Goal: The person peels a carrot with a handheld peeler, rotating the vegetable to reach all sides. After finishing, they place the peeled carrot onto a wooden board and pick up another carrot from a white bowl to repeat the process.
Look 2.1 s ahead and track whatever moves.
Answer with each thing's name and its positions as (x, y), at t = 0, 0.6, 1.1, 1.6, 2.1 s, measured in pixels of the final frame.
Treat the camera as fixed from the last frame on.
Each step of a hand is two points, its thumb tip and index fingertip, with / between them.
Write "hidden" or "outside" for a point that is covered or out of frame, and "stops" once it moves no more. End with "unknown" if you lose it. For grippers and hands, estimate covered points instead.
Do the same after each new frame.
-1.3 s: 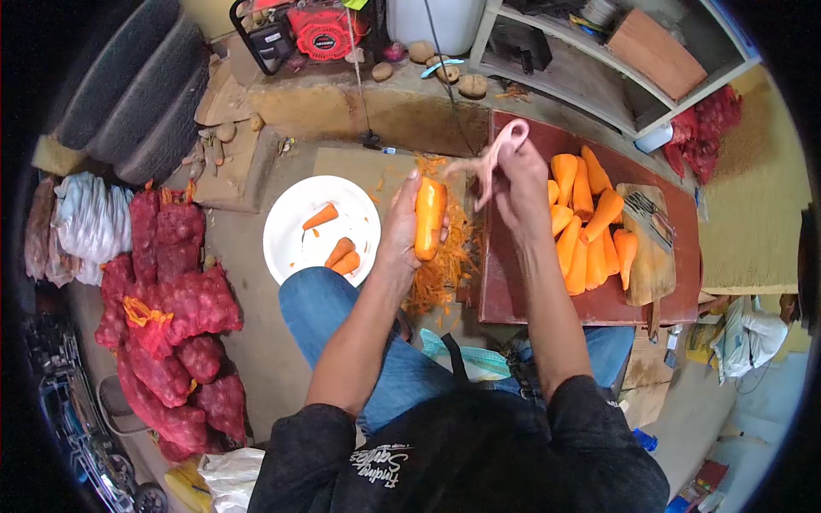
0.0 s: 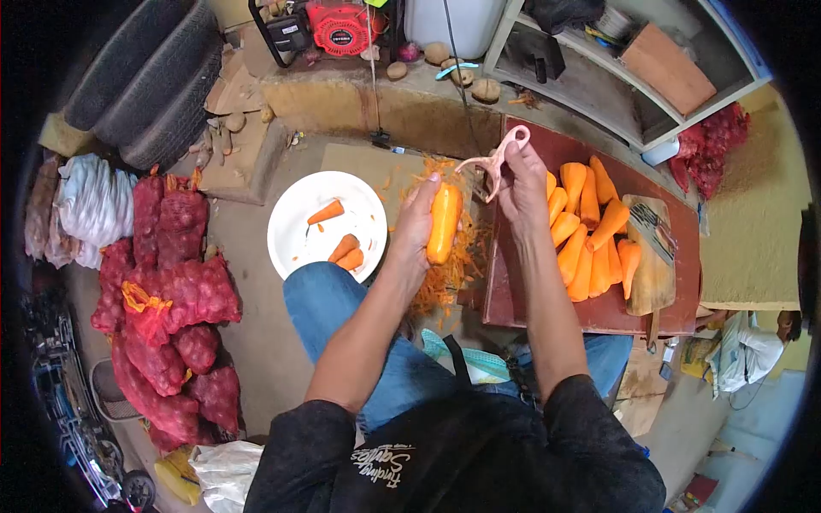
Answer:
pink Y-shaped peeler: (496, 159) (489, 172) (480, 226) (496, 202) (496, 192)
right hand: (512, 142)/(506, 143) (506, 156)/(501, 153) (499, 204)/(489, 192) (512, 178)/(506, 172) (514, 175)/(504, 172)

